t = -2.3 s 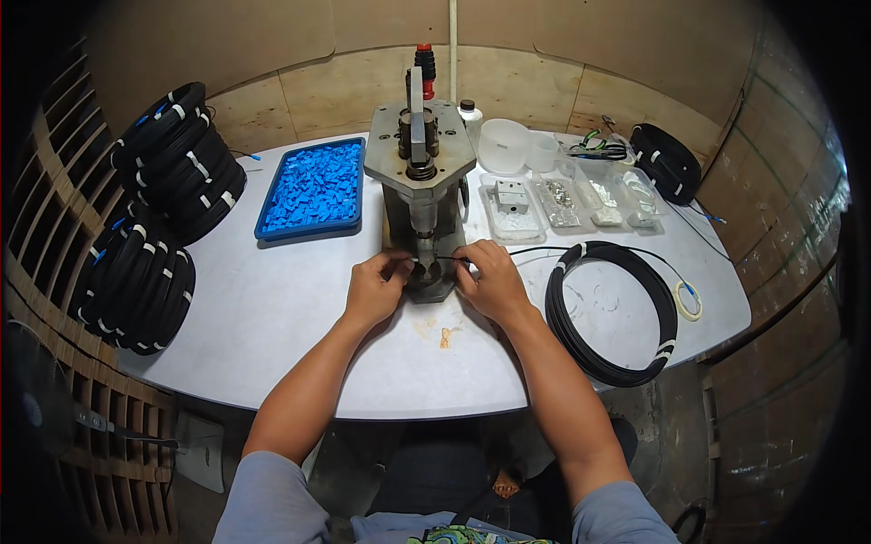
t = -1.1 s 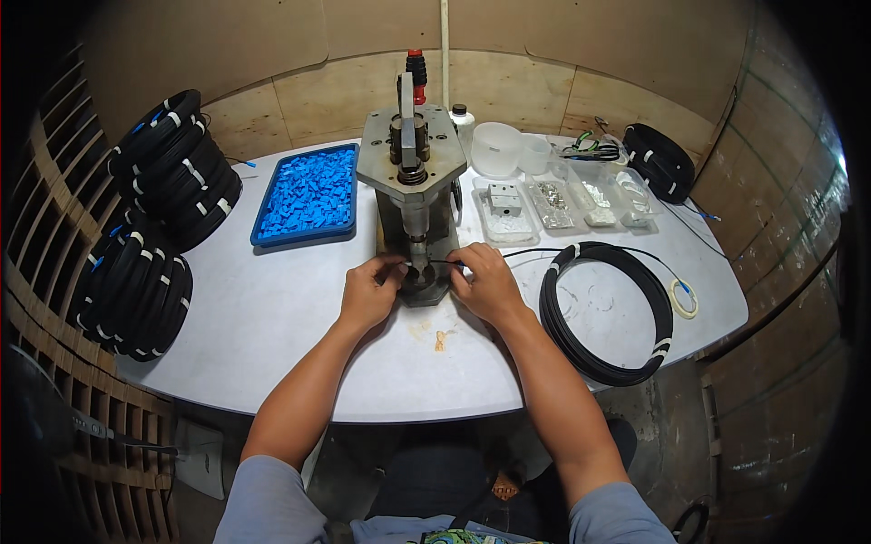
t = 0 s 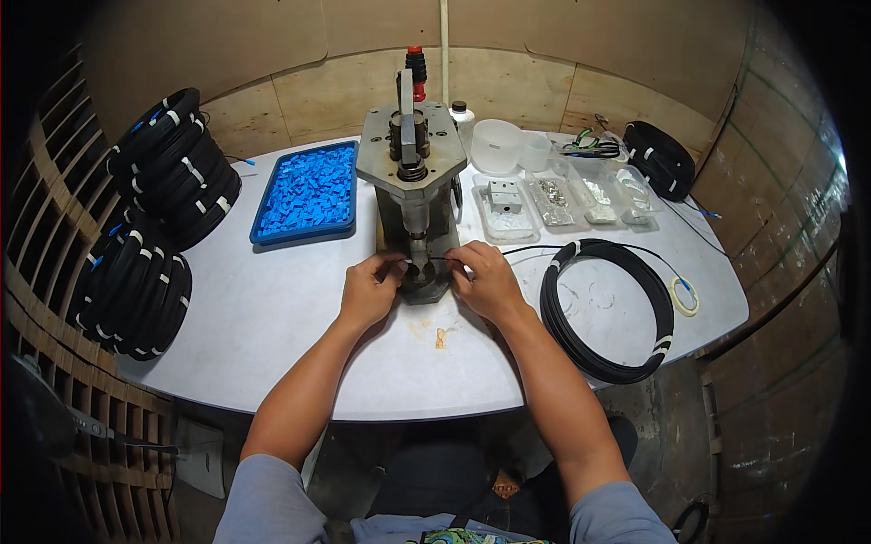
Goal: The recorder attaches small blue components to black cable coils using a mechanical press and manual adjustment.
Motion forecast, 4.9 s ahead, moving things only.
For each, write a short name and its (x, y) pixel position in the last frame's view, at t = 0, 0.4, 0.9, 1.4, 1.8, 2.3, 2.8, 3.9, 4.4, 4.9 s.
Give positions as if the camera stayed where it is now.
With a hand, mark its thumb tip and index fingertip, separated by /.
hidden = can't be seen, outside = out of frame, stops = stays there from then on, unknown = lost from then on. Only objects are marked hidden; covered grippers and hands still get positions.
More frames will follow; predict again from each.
black cable end with white connector: (429, 260) (429, 259) (428, 259) (429, 258) (428, 261) (428, 270) stops
left hand: (403, 267)/(403, 259) (402, 267)/(403, 260) (403, 266)/(403, 259) (403, 266)/(403, 259) (404, 267)/(404, 261) (406, 273)/(405, 267) (408, 279)/(405, 272) stops

